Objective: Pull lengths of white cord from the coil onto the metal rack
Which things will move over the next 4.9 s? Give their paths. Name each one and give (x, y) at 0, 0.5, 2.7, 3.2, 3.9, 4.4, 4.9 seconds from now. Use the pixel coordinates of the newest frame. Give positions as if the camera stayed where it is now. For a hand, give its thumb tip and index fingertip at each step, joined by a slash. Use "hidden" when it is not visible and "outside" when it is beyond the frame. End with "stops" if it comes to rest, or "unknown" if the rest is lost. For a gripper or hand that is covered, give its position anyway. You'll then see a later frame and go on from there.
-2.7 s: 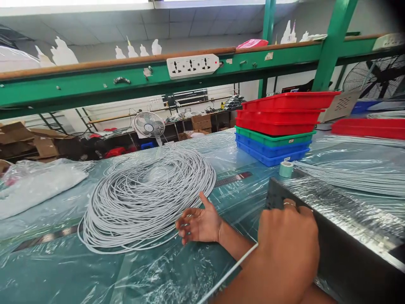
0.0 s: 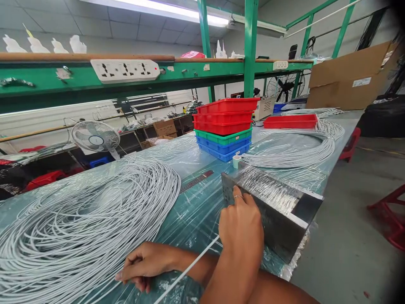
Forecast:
length of white cord: (189, 269) (163, 300) (170, 287) hidden hidden hidden hidden
left hand: (237, 212)/(241, 196) (250, 211)/(244, 195) unknown
right hand: (115, 283)/(127, 284) (120, 270)/(129, 272) (178, 186)/(182, 192) unknown

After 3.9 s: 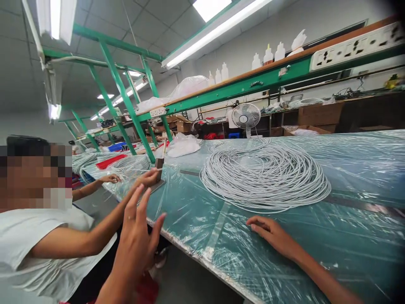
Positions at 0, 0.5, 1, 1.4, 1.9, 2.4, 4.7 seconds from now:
length of white cord: hidden (159, 194) (247, 215) (312, 244) (261, 219) (253, 214) (250, 211)
left hand: (163, 212)/(155, 190) (184, 225)/(198, 216) (399, 258)/outside outside outside outside outside
right hand: (250, 223)/(247, 225) (258, 219)/(252, 219) unknown

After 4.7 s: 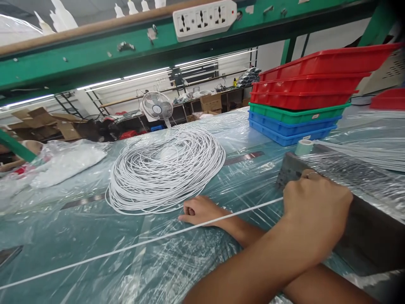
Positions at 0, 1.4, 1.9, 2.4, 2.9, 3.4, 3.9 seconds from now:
length of white cord: (146, 243) (212, 229) hidden hidden hidden hidden hidden
length of white cord: hidden hidden hidden hidden outside (127, 258) (217, 215)
right hand: (179, 220)/(189, 218) (230, 147)/(227, 154) (198, 132)/(195, 128) (185, 214)/(181, 215) (189, 213)/(185, 214) (193, 207)/(190, 213) (189, 209)/(186, 210)

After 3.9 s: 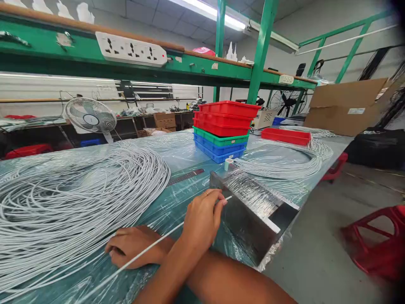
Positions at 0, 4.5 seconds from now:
length of white cord: (139, 255) (7, 141)
left hand: (219, 200)/(224, 202) outside
right hand: (111, 256)/(107, 258) (130, 122)/(138, 117)

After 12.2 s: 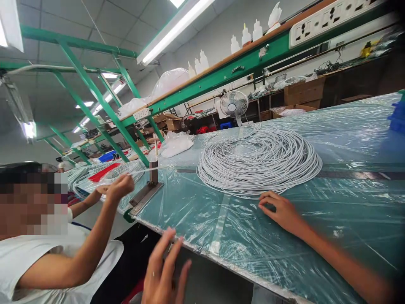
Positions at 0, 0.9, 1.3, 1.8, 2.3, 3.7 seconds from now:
length of white cord: (140, 171) (244, 209) (285, 209) (328, 216) (357, 224) (262, 208)
left hand: (181, 258)/(183, 236) outside outside outside outside outside
right hand: (260, 205)/(259, 208) (330, 177)/(313, 191) (343, 172)/(318, 189) (332, 167)/(308, 185) (319, 168)/(297, 187) (367, 198)/(298, 193)

